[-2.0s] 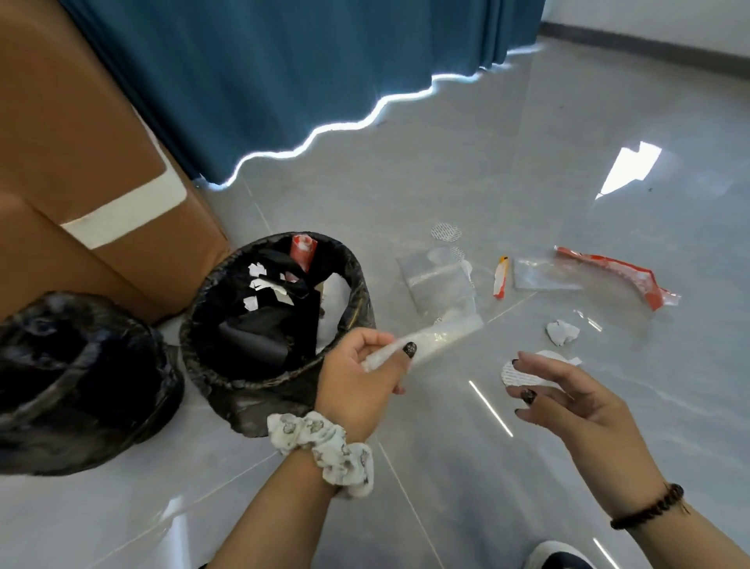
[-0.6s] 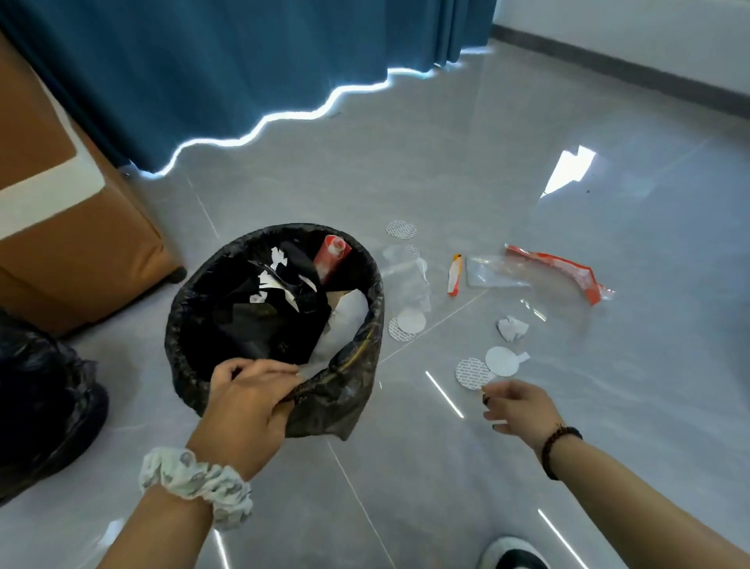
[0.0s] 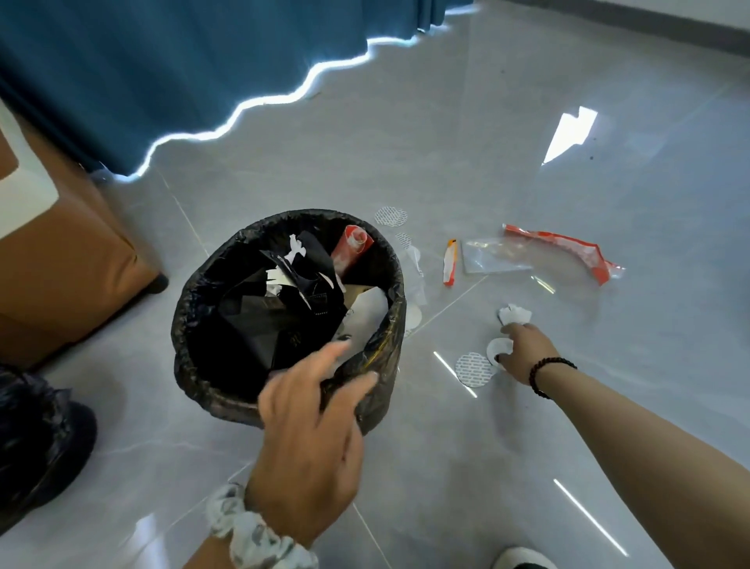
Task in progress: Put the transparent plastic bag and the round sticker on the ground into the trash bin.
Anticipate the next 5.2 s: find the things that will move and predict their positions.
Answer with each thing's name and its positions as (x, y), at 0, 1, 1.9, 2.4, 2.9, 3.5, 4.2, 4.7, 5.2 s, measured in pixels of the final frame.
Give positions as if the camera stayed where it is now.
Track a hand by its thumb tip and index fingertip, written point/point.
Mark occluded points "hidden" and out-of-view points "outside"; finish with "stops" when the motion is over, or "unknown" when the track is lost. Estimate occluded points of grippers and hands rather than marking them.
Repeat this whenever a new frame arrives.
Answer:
trash bin with black liner: (289, 319) (289, 319) (289, 319) (289, 319) (301, 330) (267, 273) (250, 232) (241, 228) (162, 242)
printed round sticker: (473, 368) (479, 428) (340, 348) (306, 319) (306, 319) (306, 319) (306, 319) (306, 319) hidden
white round sticker with paper strip: (499, 351) (536, 438) (486, 369) (377, 318) (330, 312) (330, 312) (330, 312) (330, 312) hidden
frosted transparent plastic bag: (410, 272) (410, 272) (410, 272) (410, 272) (410, 272) (410, 272) (402, 267) (393, 244) (379, 247)
transparent plastic zip bag: (412, 279) (412, 279) (412, 279) (412, 279) (412, 279) (412, 279) (403, 273) (396, 252) (385, 255)
left hand: (352, 420)/(372, 372) (481, 429)/(474, 401) (336, 375)/(331, 355) (228, 344)/(223, 326) (204, 341)/(195, 285) (177, 264)/(184, 221) (181, 244)/(189, 208) (181, 243)/(190, 214) (159, 250)/(169, 218)
right hand: (500, 354)/(505, 328) (535, 431)/(540, 407) (488, 373)/(489, 374) (354, 320)/(343, 322) (381, 289)/(371, 288) (408, 279)/(414, 271) (393, 287)/(415, 278) (406, 243)/(412, 251) (390, 212)/(393, 217)

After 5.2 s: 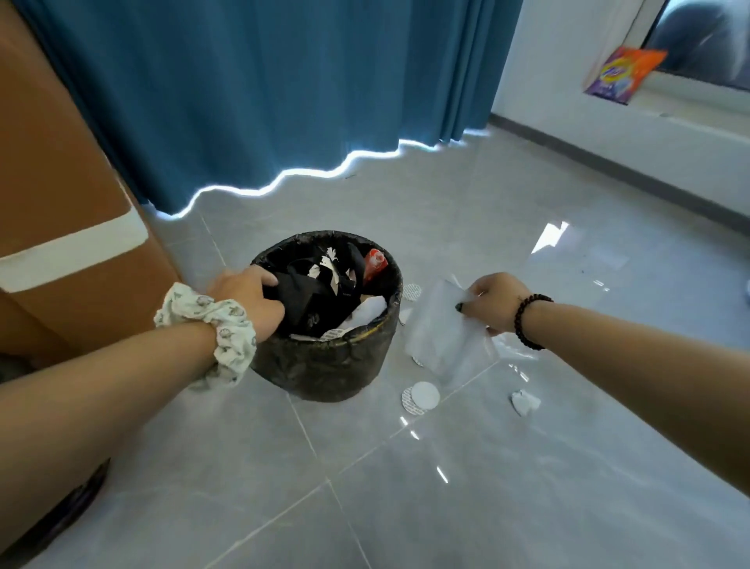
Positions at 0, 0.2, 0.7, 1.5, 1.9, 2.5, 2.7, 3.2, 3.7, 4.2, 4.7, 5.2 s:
frosted transparent plastic bag: (445, 331) (440, 314) (376, 392) (318, 305) (383, 341) (384, 378) (371, 374) (369, 404) (374, 407) (401, 408) (400, 342) (410, 373)
transparent plastic zip bag: (450, 338) (448, 325) (396, 400) (457, 340) (470, 404) (499, 484) (493, 494) (530, 404) outside outside (598, 544) (544, 473)
left hand: (270, 307)/(277, 281) (333, 329)/(339, 296) (284, 338)/(283, 292) (307, 385)/(304, 234) (418, 435)/(366, 269) (280, 335)/(283, 324) (253, 317)/(258, 310) (266, 343)/(285, 306) (242, 357)/(190, 363) (319, 382)/(297, 287) (290, 353)/(327, 305) (218, 359)/(319, 382)
right hand: (459, 305)/(461, 309) (464, 271)/(468, 271) (461, 371)/(451, 266) (505, 308)/(461, 308) (437, 308)/(415, 320) (474, 350)/(452, 364) (485, 378)/(448, 345) (613, 353)/(518, 358) (514, 383)/(439, 365) (477, 407)/(478, 378) (526, 345)/(564, 373) (563, 348)/(498, 332)

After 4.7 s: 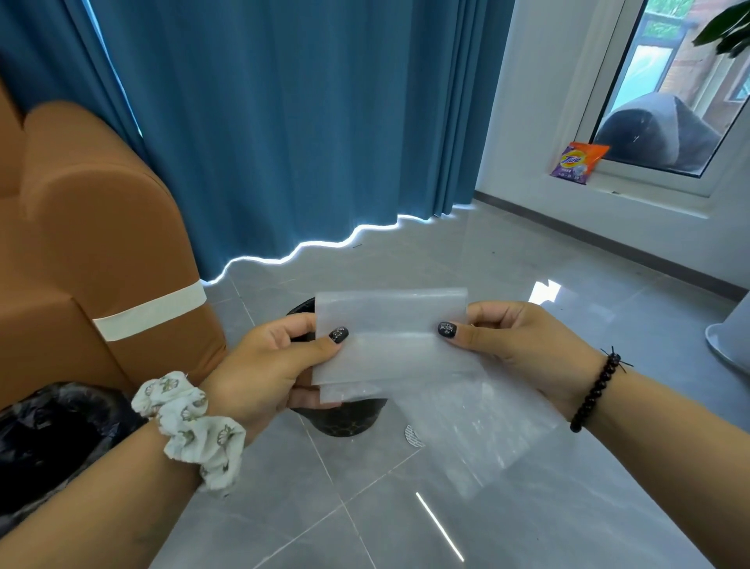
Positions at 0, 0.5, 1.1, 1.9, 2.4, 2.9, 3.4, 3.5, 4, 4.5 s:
trash bin with black liner: (342, 393) (342, 393) (342, 393) (342, 393) (338, 359) (331, 400) (325, 486) stops
frosted transparent plastic bag: (391, 340) (397, 355) (388, 357) (395, 351) (430, 350) (417, 383) (380, 445) (376, 452) (367, 444) (328, 492)
transparent plastic zip bag: (478, 422) (462, 404) (458, 418) (460, 410) (491, 400) (478, 423) (455, 469) (450, 468) (453, 436) (454, 443)
left hand: (346, 342)/(358, 326) (313, 347)/(359, 349) (337, 347)/(346, 332) (353, 367)/(350, 348) (333, 406)/(327, 367) (329, 466)/(330, 433) (359, 475)/(368, 453) (361, 464)/(365, 459) (332, 466)/(333, 451) (314, 486)/(314, 479)
right hand: (443, 338)/(454, 345) (466, 343)/(433, 333) (432, 363)/(423, 349) (438, 337)/(458, 359) (462, 330)/(482, 351) (442, 356)/(468, 371) (402, 416)/(425, 421) (400, 408)/(424, 407) (416, 382)/(450, 406) (442, 386)/(451, 396)

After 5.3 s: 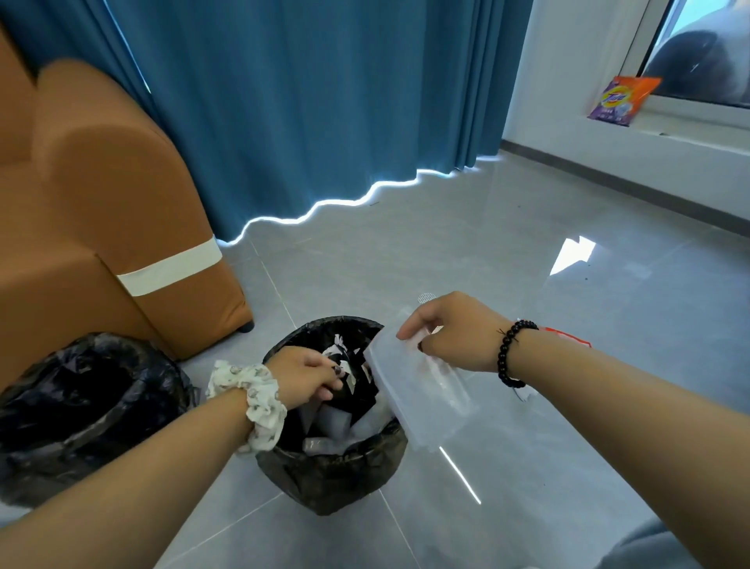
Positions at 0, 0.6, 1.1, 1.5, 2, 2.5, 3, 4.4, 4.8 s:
transparent plastic zip bag: (418, 385) (408, 377) (390, 298) (395, 290) (398, 280) (390, 302) (390, 299) (331, 417) (304, 407)
left hand: (335, 370)/(343, 377) (341, 329)/(343, 327) (310, 286)/(312, 290) (313, 285)/(313, 294) (305, 295)/(328, 268) (319, 303)/(330, 279) (312, 304)/(330, 291) (300, 424)/(290, 422) (287, 413)/(289, 419)
right hand: (430, 336)/(397, 337) (386, 348)/(382, 305) (408, 278)/(409, 294) (421, 282)/(400, 266) (429, 277)/(407, 270) (422, 303)/(400, 281) (434, 298)/(408, 292) (423, 333)/(412, 321) (436, 319)/(424, 313)

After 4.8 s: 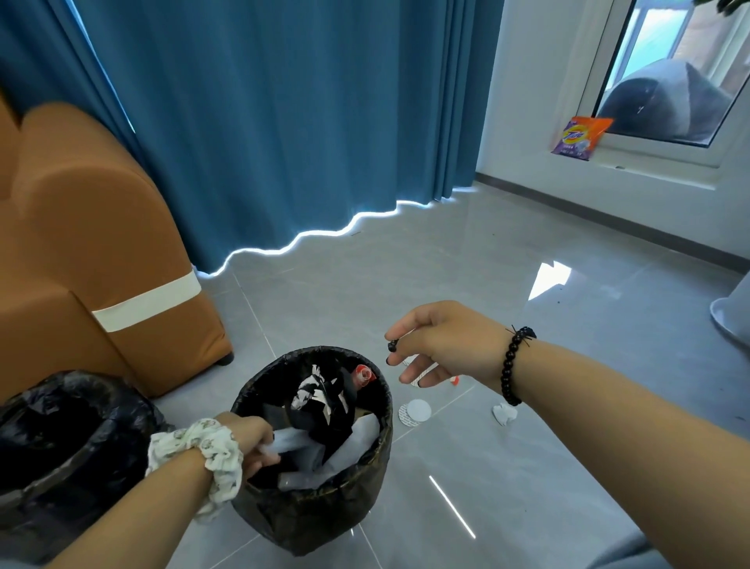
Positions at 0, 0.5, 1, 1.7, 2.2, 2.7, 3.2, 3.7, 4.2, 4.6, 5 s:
trash bin with black liner: (312, 448) (312, 448) (312, 448) (312, 448) (315, 415) (327, 374) (332, 363) (336, 361) (342, 355) (341, 355) (341, 341)
transparent plastic zip bag: (285, 441) (316, 424) (316, 404) (313, 431) (320, 398) stops
overlapping pair of round stickers: (415, 412) (415, 412) (415, 412) (415, 412) (415, 412) (415, 412) (416, 424) (430, 434) (435, 433) (421, 318) hidden
left hand: (260, 447)/(263, 454) (322, 459)/(309, 470) (326, 434)/(312, 445) (331, 444)/(329, 433) (378, 450)/(375, 446) (387, 390)/(379, 392) (384, 393)/(376, 398) (383, 398)/(375, 396) (380, 393)/(373, 389) (381, 391)/(372, 388) (385, 366)/(376, 371)
right hand: (399, 349)/(388, 342) (402, 344)/(388, 341) (393, 361)/(384, 353) (405, 357)/(397, 351) (447, 380)/(454, 381) (425, 391)/(425, 384) (419, 419)/(406, 402) (428, 430)/(425, 415) (436, 425)/(433, 418) (419, 313)/(420, 316) (428, 322)/(425, 321)

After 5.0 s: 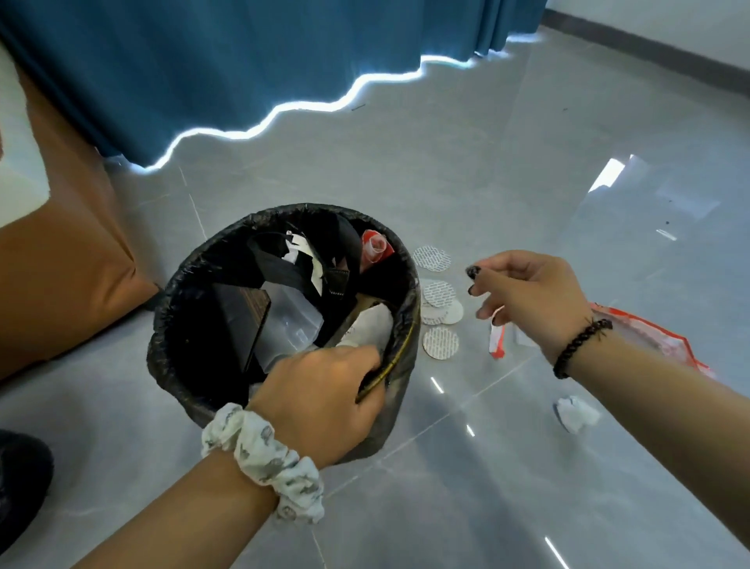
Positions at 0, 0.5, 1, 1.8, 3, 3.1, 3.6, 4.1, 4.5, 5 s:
trash bin with black liner: (286, 328) (288, 243) (289, 237) (390, 285) (348, 478) stops
bunch of round stickers: (439, 302) (439, 302) (428, 290) (474, 435) (572, 532) (557, 538) (441, 438) (373, 320) (376, 268) (382, 275)
plain white round sticker: hidden hidden hidden hidden (496, 509) (468, 500) (378, 395) (328, 291) (329, 239) (343, 292)
left hand: (383, 381)/(364, 389) (379, 256)/(360, 275) (376, 252)/(357, 266) (375, 408)/(368, 411) (492, 561)/(468, 525) (443, 542)/(428, 533) (347, 415)/(343, 425) (310, 306)/(305, 308) (319, 255)/(315, 264) (330, 257)/(327, 244)
right hand: (478, 279)/(470, 278) (456, 247)/(458, 248) (401, 305)/(410, 272) (477, 447)/(452, 415) (544, 508)/(509, 462) (535, 516)/(491, 481) (448, 397)/(443, 405) (393, 302)/(381, 299) (404, 244)/(390, 245) (404, 243)/(390, 256)

